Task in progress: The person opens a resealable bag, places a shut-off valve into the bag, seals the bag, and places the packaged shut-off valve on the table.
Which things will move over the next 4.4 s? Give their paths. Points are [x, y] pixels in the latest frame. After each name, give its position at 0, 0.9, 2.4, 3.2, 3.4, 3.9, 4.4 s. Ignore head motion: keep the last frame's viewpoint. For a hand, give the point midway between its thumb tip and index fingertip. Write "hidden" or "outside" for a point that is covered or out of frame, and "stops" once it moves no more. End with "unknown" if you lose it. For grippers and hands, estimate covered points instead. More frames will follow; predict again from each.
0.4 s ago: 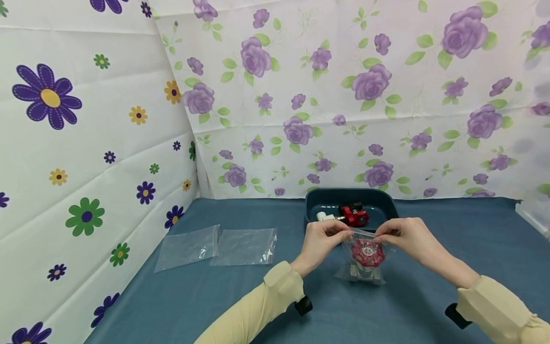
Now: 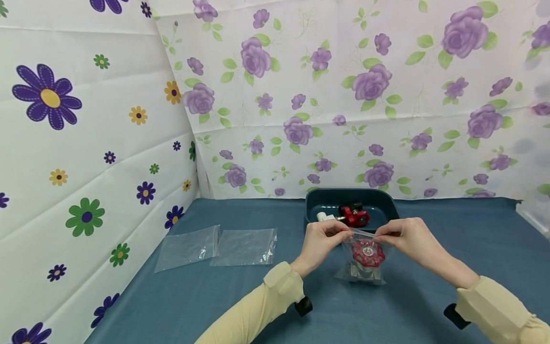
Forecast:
right hand: [369, 238] [378, 235] [378, 235] [383, 235] stops

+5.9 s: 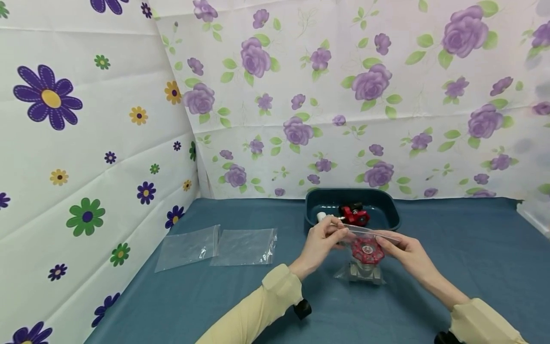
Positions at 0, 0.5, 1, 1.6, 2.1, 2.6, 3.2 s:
clear bag containing a silver valve with red handwheel: [366, 258] [365, 258] [366, 257] [390, 253] [419, 254] [444, 258] [459, 263]
left hand: [341, 229] [333, 228] [319, 225] [302, 227] [288, 223] [278, 224] [268, 229]
right hand: [370, 233] [369, 234] [370, 231] [393, 223] [423, 221] [448, 223] [464, 228]

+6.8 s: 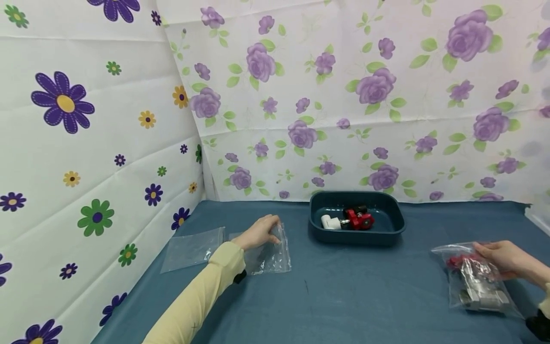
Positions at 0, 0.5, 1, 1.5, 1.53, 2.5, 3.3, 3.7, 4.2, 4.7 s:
clear resealable bag: [261, 252] [272, 251] [281, 244] [305, 236] [307, 236] [348, 232] [363, 241] stops
left hand: [277, 234] [282, 226] [290, 218] [311, 213] [312, 212] [342, 210] [354, 217] [351, 209] [357, 214] [358, 220]

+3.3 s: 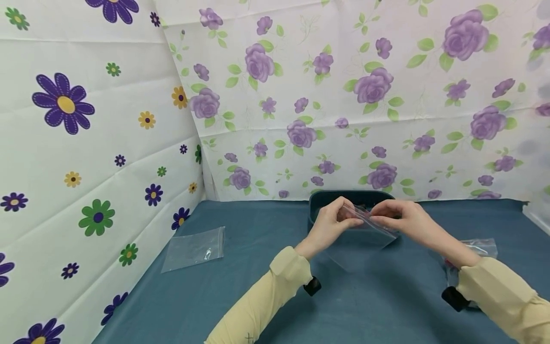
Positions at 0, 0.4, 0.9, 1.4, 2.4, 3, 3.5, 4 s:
clear resealable bag: [361, 239] [364, 239] [363, 240] [363, 241] [370, 243] [370, 243] [368, 248] [365, 249]
left hand: [353, 216] [349, 207] [356, 213] [356, 219] [364, 242] [353, 226] [351, 233] [346, 235]
right hand: [367, 215] [368, 216] [366, 216] [364, 216] [371, 211] [372, 211] [362, 213] [366, 200]

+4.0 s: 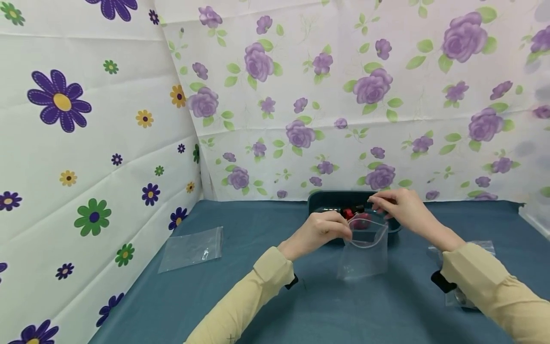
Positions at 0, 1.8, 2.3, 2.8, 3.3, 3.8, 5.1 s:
black valve with red handwheel: [362, 216] [361, 215] [365, 213] [369, 210] [373, 208] [374, 206] [381, 199]
right hand: [365, 201] [355, 222] unknown

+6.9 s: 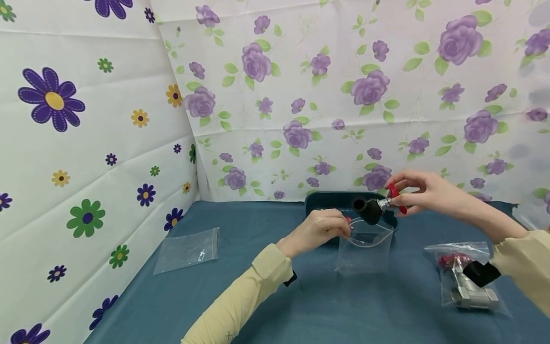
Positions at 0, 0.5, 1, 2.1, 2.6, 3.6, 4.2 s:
clear resealable bag: [364, 248] [366, 249] [368, 250] [372, 252] [373, 261] [373, 275] [373, 276]
black valve with red handwheel: [379, 205] [380, 216] [382, 222] [380, 233] [379, 245] [375, 269] [375, 272]
left hand: [342, 234] [345, 233] [349, 234] [354, 237] [357, 242] [356, 256] [356, 259]
right hand: [384, 190] [383, 200] [379, 210] [371, 221] [370, 235] [365, 256] [362, 259]

